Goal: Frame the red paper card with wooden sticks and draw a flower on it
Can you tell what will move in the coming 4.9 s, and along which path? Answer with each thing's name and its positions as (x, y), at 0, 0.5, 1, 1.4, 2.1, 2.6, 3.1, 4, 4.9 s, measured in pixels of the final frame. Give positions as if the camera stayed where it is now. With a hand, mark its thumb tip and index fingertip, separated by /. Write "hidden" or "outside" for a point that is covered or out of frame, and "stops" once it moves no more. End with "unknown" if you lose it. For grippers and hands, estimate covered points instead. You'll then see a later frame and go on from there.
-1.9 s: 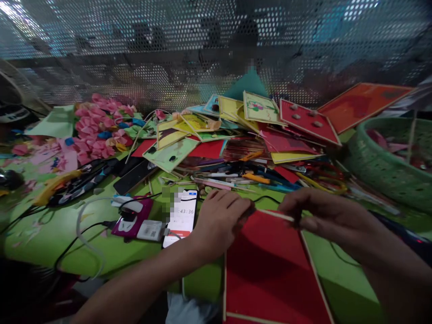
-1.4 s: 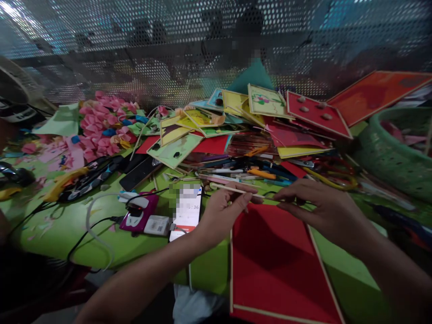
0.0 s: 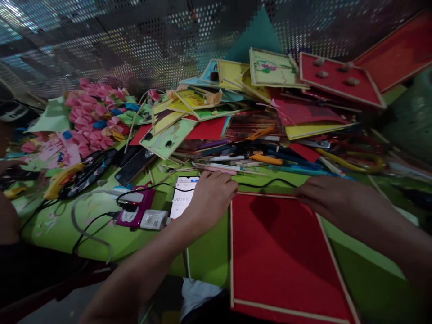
thin wooden stick: (266, 194) (271, 191) (269, 192) (271, 191) (239, 192) (214, 192) (196, 182) (190, 190) (197, 191)
left hand: (233, 192)/(233, 194) (232, 189)/(232, 193) (232, 188)/(232, 193) (235, 188)/(233, 192) (288, 205)/(288, 208) (276, 200)/(277, 203) (251, 167)/(252, 172) (240, 155)/(245, 158) (245, 161)/(247, 164)

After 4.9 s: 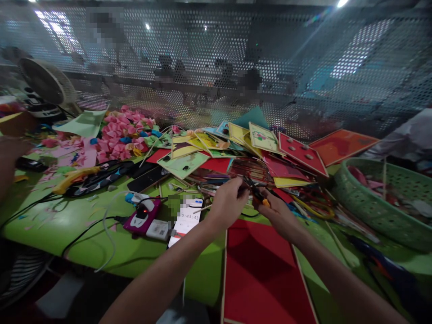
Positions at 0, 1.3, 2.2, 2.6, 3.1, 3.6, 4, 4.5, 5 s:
thin wooden stick: (207, 207) (231, 175) (260, 222) stops
orange-handled cutting pliers: (257, 193) hidden (247, 187) stops
left hand: (245, 190)/(247, 193) (238, 175)/(234, 183) (258, 208)/(253, 206) (232, 209)/(232, 213) (232, 212)/(232, 216) (232, 211)/(232, 216) (229, 205)/(228, 210) (231, 208)/(229, 212) (235, 213)/(233, 216)
right hand: (255, 204)/(250, 199) (235, 182)/(239, 170) (286, 224)/(283, 224) (288, 228)/(286, 228) (282, 228)/(281, 230) (293, 224)/(290, 226) (289, 228)/(286, 230) (294, 222)/(292, 222) (287, 227)/(285, 227)

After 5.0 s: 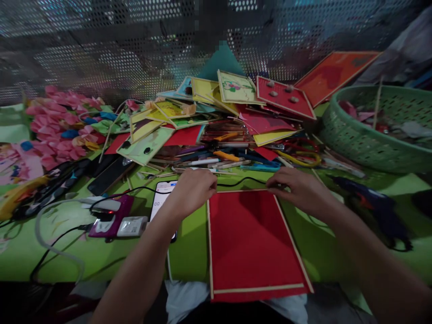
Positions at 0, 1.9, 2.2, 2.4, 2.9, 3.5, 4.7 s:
red paper card with stick border: (252, 241) (259, 242) (263, 238) (263, 238) (262, 242) (260, 240) (252, 239)
blue hot glue gun: (371, 202) hidden (372, 186) (309, 181) (258, 195) (255, 199) (259, 198)
left hand: (213, 188)/(212, 192) (244, 294)/(260, 252) (256, 286)/(260, 248) (260, 286)/(262, 248) (263, 297)/(266, 249) (263, 297)/(265, 252) (262, 294)/(265, 248)

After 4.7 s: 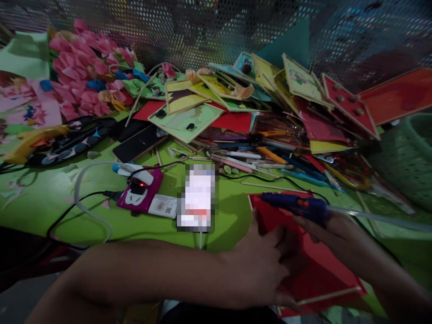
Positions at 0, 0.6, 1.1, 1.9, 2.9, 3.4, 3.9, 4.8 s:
blue hot glue gun: (303, 207) (310, 207) (314, 207) (321, 208) (324, 209) (331, 207) (327, 207) (320, 206)
right hand: (293, 219)/(309, 235) (299, 218)/(317, 240) unknown

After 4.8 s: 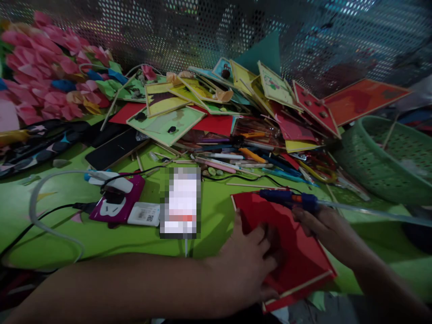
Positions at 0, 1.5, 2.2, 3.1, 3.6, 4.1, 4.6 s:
red paper card with stick border: (282, 246) (278, 246) (277, 246) (277, 246) (277, 246) (274, 247) (272, 251)
blue hot glue gun: (296, 201) (306, 199) (310, 199) (306, 199) (307, 199) (322, 199) (312, 202)
left hand: (285, 296)/(284, 253) (283, 286)/(281, 243) (283, 286)/(282, 243) (280, 284)/(281, 242) (280, 285)/(281, 242) (281, 282)/(277, 246) (281, 282)/(272, 243)
right hand: (294, 208)/(308, 232) (300, 207)/(317, 229) (305, 206)/(320, 228) (300, 204)/(318, 228) (302, 206)/(318, 229) (317, 207)/(325, 226) (305, 208)/(322, 232)

